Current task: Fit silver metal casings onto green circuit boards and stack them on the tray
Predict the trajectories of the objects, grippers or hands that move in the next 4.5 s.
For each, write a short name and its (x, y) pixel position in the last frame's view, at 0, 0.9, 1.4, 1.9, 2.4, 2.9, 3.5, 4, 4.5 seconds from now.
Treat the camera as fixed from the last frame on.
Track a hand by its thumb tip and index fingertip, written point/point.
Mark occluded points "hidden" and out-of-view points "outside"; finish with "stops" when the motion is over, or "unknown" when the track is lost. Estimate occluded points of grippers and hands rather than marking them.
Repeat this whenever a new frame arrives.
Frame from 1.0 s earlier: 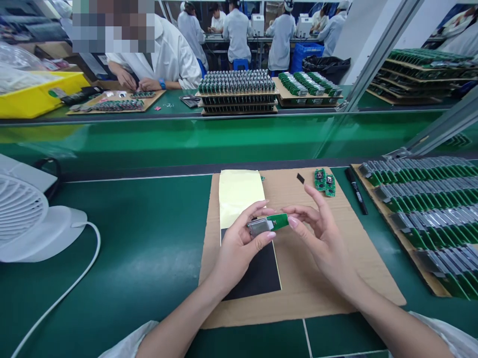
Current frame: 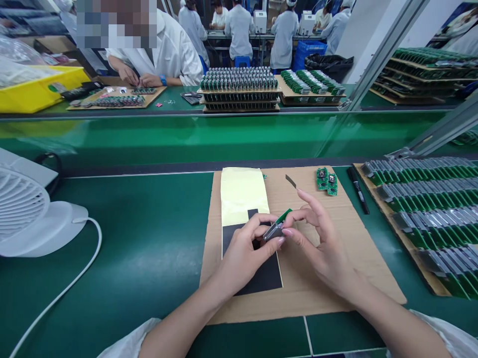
green circuit board with silver casing: (277, 226) (272, 226) (276, 228) (272, 219) (277, 222) (265, 217) (279, 226) (280, 230) (276, 219)
small black adhesive strip: (291, 181) (288, 186) (284, 189) (286, 188) (289, 187) (279, 205) (290, 190) (283, 198) (299, 189)
left hand: (285, 238)/(281, 224) (276, 234)/(269, 227) (273, 237)/(274, 229) (280, 229)/(263, 223) (281, 233)/(272, 228) (273, 229)/(265, 230) (283, 237)/(279, 234) (285, 241)/(277, 241) (278, 230)/(266, 224)
right hand: (288, 227)/(297, 189) (292, 228)/(294, 198) (284, 228)/(292, 196) (286, 231)/(286, 208) (288, 227)/(298, 196) (291, 230)/(284, 209) (291, 227)/(301, 197) (296, 228)/(287, 205) (297, 228)/(310, 200)

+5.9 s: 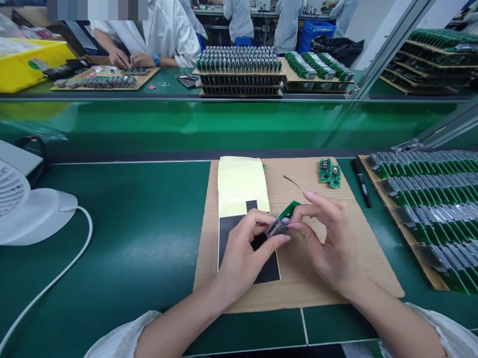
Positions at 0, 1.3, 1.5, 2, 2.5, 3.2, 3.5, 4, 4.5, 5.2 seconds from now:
green circuit board with silver casing: (282, 219) (280, 219) (282, 221) (275, 212) (277, 214) (275, 209) (265, 215) (261, 221) (272, 214) (273, 218)
small black adhesive strip: (291, 181) (281, 184) (281, 193) (288, 184) (287, 184) (286, 183) (281, 187) (286, 189) (280, 218) (275, 220)
left hand: (289, 238)/(279, 231) (288, 236)/(276, 232) (290, 235)/(278, 232) (278, 225)/(266, 221) (279, 223)/(269, 217) (285, 226)/(265, 186) (274, 218)/(263, 188) (262, 209)/(263, 195) (281, 230)/(268, 189) (285, 228)/(273, 195)
right hand: (298, 217)/(299, 191) (297, 218)/(289, 194) (298, 220)/(284, 203) (292, 222)/(297, 193) (289, 229)/(288, 201) (287, 217)/(293, 190) (286, 220)/(290, 191) (299, 214)/(299, 196) (289, 213)/(289, 224) (285, 215)/(283, 224)

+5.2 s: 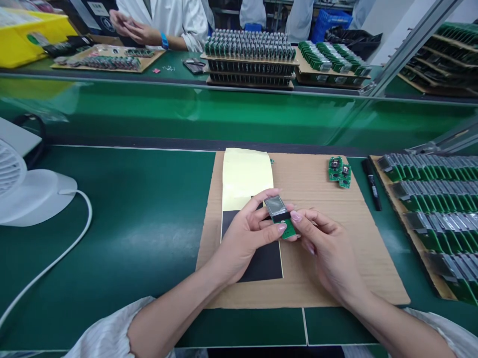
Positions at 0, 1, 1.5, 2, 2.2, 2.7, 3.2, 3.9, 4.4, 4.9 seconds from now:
small black adhesive strip: (282, 217) (281, 217) (280, 216) (280, 217) (279, 216) (279, 217) (280, 218) (271, 216) (278, 216) (281, 222)
left hand: (294, 226)/(281, 190) (292, 221)/(282, 192) (290, 219)/(281, 193) (292, 221)/(282, 192) (289, 218)/(283, 193) (286, 217)/(280, 193) (284, 218)/(279, 195) (281, 214)/(275, 193) (281, 218)/(280, 191) (286, 222)/(284, 197)
right hand: (293, 213)/(290, 221) (292, 213)/(289, 220) (291, 213)/(288, 215) (290, 214)/(289, 220) (291, 213)/(287, 218) (290, 216)/(289, 224) (294, 217)/(291, 224) (299, 211)/(299, 220) (286, 216)/(287, 209) (287, 216)/(290, 213)

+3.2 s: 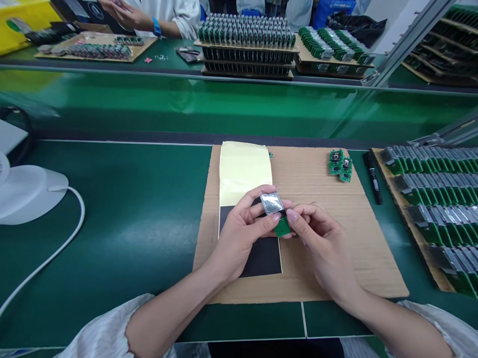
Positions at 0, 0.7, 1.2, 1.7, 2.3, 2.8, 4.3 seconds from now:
green circuit board with silver casing: (276, 213) (268, 211) (276, 212) (279, 216) (277, 215) (280, 215) (285, 215)
left hand: (282, 213)/(277, 189) (280, 209)/(274, 188) (279, 213)/(279, 185) (284, 217)/(282, 191) (287, 218)/(282, 192) (284, 219)/(283, 188) (279, 209)/(276, 179)
right hand: (293, 212)/(290, 219) (297, 206)/(298, 215) (284, 211)/(285, 204) (285, 211)/(288, 208) (283, 216)/(289, 206) (286, 213)/(291, 202) (292, 209)/(293, 189)

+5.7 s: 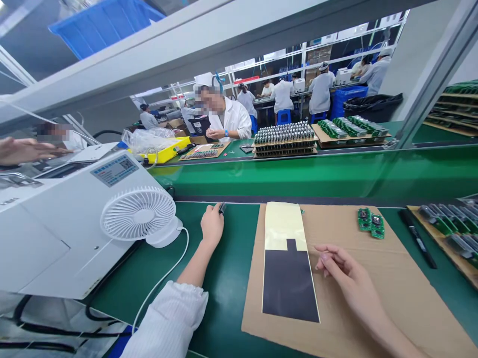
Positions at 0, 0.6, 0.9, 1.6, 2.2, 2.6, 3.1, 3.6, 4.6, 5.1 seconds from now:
yellow backing sheet with black adhesive strips: (287, 253) (293, 247) (305, 259) (309, 264) (308, 265) (303, 260) (293, 280) stops
small black adhesive strip: hidden hidden hidden (318, 248) (317, 249) (371, 199) (367, 191) (318, 229) (319, 236) (314, 239)
green circuit board with silver casing: (364, 219) (364, 219) (364, 219) (364, 219) (364, 219) (364, 214) (355, 208) (304, 236) (303, 246) (300, 248)
left hand: (226, 210)/(221, 204) (286, 221)/(275, 211) (312, 242)/(307, 225) (316, 248)/(311, 238) (317, 249)/(313, 234) (309, 240)/(288, 222) (288, 232)/(292, 225) (303, 237)/(291, 216) (311, 243)/(302, 229) (311, 239)/(306, 238)
right hand: (322, 251)/(316, 251) (313, 252)/(306, 248) (324, 246)/(317, 235) (324, 246)/(324, 253) (325, 247)/(325, 252) (357, 220)/(368, 205) (364, 215)/(368, 196) (323, 246)/(328, 233) (328, 238)/(328, 241) (323, 240)/(321, 247)

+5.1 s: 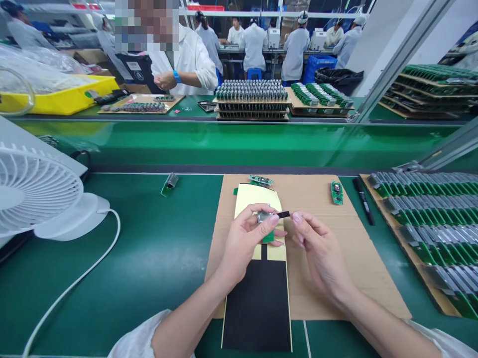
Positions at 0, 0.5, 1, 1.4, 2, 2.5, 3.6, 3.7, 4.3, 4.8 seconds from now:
small black adhesive strip: (283, 215) (280, 218) (267, 187) (286, 202) (308, 202) (276, 225) stops
green circuit board with silver casing: (267, 225) (262, 219) (268, 217) (277, 228) (276, 221) stops
left hand: (281, 216)/(274, 214) (280, 219)/(275, 221) (285, 226)/(264, 192) (294, 235)/(283, 209) (290, 234)/(273, 195) (290, 233)/(275, 196) (287, 226)/(278, 197) (288, 227)/(278, 197) (288, 228)/(277, 197) (285, 223)/(278, 199)
right hand: (294, 216)/(290, 222) (290, 220)/(291, 219) (292, 215)/(294, 223) (302, 208)/(300, 206) (316, 204)/(315, 209) (283, 222)/(284, 231) stops

